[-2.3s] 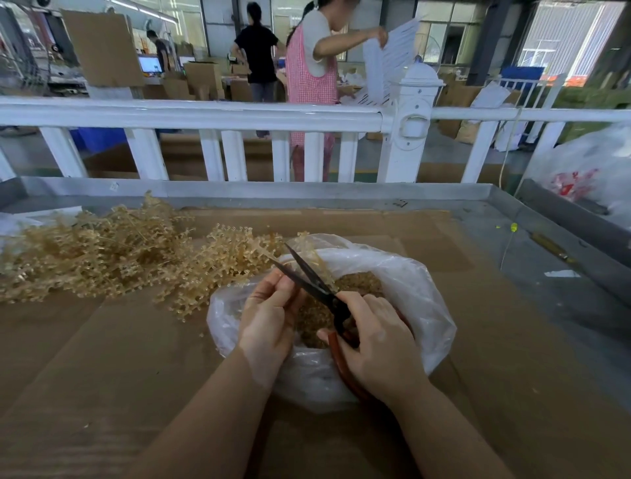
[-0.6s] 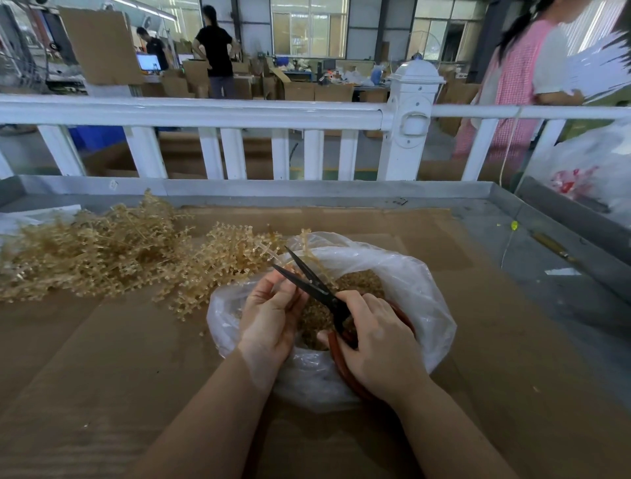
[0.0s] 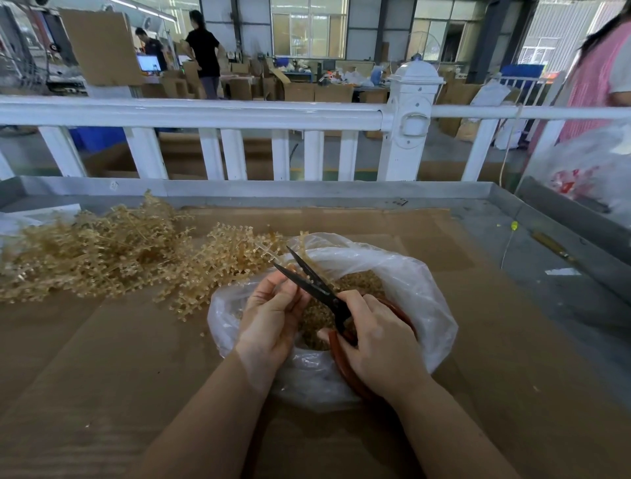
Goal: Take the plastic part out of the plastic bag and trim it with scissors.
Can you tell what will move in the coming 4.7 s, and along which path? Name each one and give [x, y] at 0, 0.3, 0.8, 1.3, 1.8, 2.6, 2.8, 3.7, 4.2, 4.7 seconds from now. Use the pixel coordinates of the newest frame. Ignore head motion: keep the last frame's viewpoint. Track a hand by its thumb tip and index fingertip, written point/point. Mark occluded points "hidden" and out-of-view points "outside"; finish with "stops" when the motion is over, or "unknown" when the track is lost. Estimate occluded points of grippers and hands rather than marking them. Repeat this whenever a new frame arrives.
golden branched plastic sprig: [296, 275] [296, 275] [297, 275] [301, 279] [301, 277] [300, 277] [302, 278] [306, 284] [305, 287] [311, 291]
left hand: [295, 284]/[297, 273] [298, 283]/[297, 272] [297, 281]/[297, 272] [307, 287]/[308, 281] [307, 286]/[304, 281] [302, 282]/[300, 274] [302, 285]/[302, 275] [299, 279]/[300, 276] [297, 282]/[305, 275] [308, 287]/[313, 285]

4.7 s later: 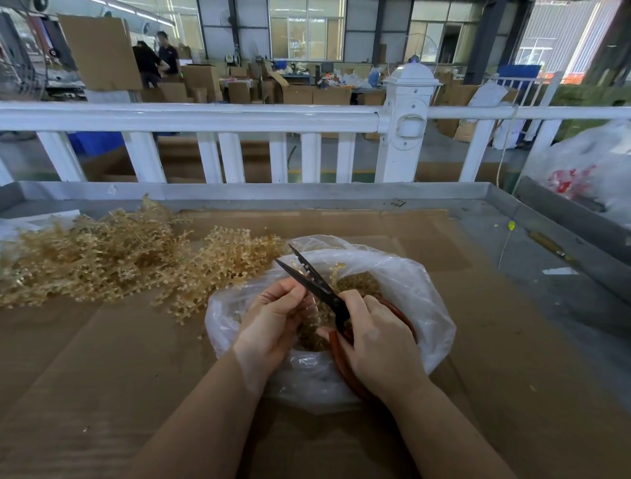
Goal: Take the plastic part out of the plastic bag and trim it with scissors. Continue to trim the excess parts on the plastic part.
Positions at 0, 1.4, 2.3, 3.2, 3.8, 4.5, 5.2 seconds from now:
scissors with black blades and red handles: [339, 307] [339, 308] [339, 307] [342, 303] [354, 249] [366, 254] [356, 287]
golden branched plastic sprig: [309, 293] [309, 293] [313, 293] [311, 288] [329, 265] [328, 273] [288, 280]
left hand: [305, 289]/[310, 287] [309, 289]/[308, 284] [313, 292]/[312, 287] [310, 285]/[304, 283] [298, 254]/[306, 249] [309, 266]/[326, 264] [313, 278]/[301, 284]
right hand: [320, 322]/[334, 294] [316, 321]/[335, 295] [316, 323]/[335, 297] [321, 318]/[337, 294] [336, 258]/[336, 242] [339, 270]/[344, 245] [332, 297]/[343, 274]

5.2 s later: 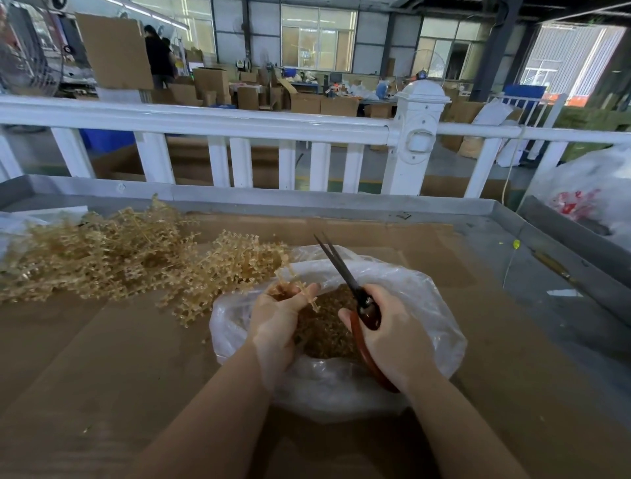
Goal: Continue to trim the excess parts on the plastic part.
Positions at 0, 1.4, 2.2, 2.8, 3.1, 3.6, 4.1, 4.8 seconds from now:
scissors with black blades and red handles: [363, 299] [356, 307] [357, 297] [345, 305] stops
golden branched plastic sprig: [295, 288] [310, 286] [288, 268] stops
left hand: [320, 287]/[308, 293] [322, 299]/[305, 290] [307, 279]/[305, 277] [301, 273]/[298, 271] [296, 274]/[292, 270] [303, 278]/[299, 274] [303, 277]/[300, 271] [307, 287]/[301, 275]
right hand: [339, 307]/[350, 285] [340, 322]/[354, 291] [335, 316]/[352, 288] [326, 326]/[343, 291] [326, 327]/[341, 293] [325, 325]/[339, 292] stops

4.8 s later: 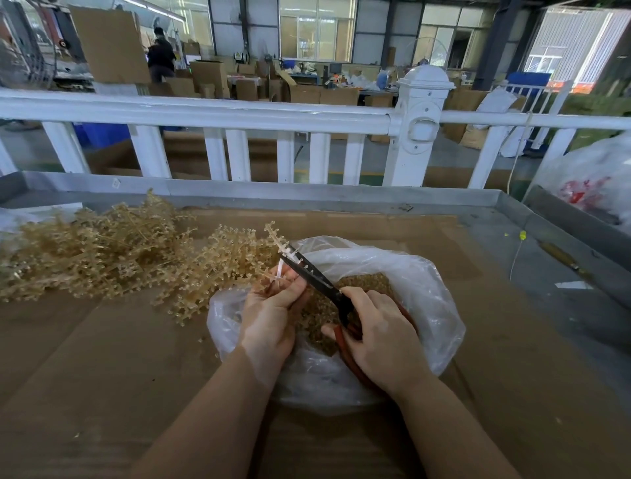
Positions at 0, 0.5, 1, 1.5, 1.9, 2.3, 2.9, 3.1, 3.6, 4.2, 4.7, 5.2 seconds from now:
left hand: [306, 283]/[301, 271] [311, 284]/[303, 271] [309, 285]/[303, 271] [308, 286]/[301, 273] [309, 284]/[303, 272] [309, 284]/[300, 269] [311, 287]/[303, 270] [310, 288]/[302, 268] [302, 277]/[297, 264] [307, 281]/[304, 274] [309, 282]/[311, 276] [309, 280]/[314, 275]

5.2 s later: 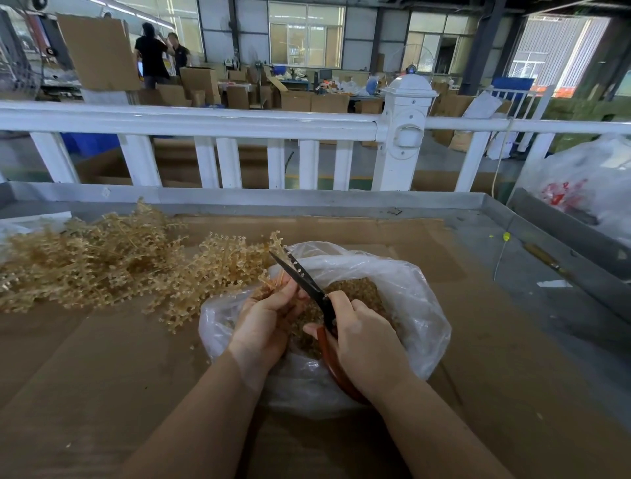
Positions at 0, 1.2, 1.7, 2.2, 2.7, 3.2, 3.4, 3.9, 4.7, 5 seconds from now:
golden branched plastic sprig: [281, 274] [285, 274] [286, 276] [285, 277] [286, 279] [289, 290] stops
left hand: [298, 285]/[304, 280] [296, 282]/[298, 273] [301, 285]/[303, 281] [298, 285]/[300, 279] [301, 285]/[307, 279] [285, 289]/[285, 261] [292, 280]/[287, 266] [297, 282]/[279, 290] [302, 291]/[302, 278] [302, 289]/[301, 275]
right hand: [303, 320]/[319, 297] [304, 321]/[322, 298] [302, 312]/[319, 296] [304, 315]/[322, 294] [300, 312]/[319, 297] [315, 318]/[330, 295] [317, 320]/[330, 300] [311, 329]/[323, 308] [306, 321]/[321, 302] [300, 319]/[317, 305]

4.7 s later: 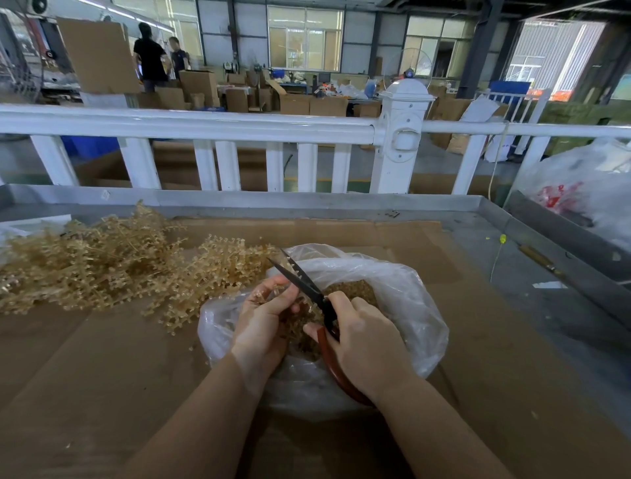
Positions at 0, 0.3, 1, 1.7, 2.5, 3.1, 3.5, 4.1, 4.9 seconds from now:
scissors with black blades and red handles: [326, 307] [322, 307] [328, 308] [349, 282] [358, 269] [345, 302] [343, 317] stops
golden branched plastic sprig: [289, 293] [286, 294] [291, 296] [311, 289] [319, 280] [296, 282] [288, 282] [279, 287] [281, 288]
left hand: [300, 292]/[300, 279] [301, 291]/[299, 277] [304, 296]/[299, 283] [308, 305]/[292, 261] [321, 305]/[314, 290] [299, 288]/[302, 283] [296, 288]/[289, 282] [290, 287]/[284, 279] [299, 291]/[291, 286]
right hand: [304, 322]/[319, 303] [298, 320]/[315, 306] [305, 314]/[320, 302] [334, 292]/[338, 275] [340, 284]/[344, 261] [316, 316]/[328, 298] [317, 331]/[328, 304] [313, 337]/[331, 316] [314, 334]/[332, 317]

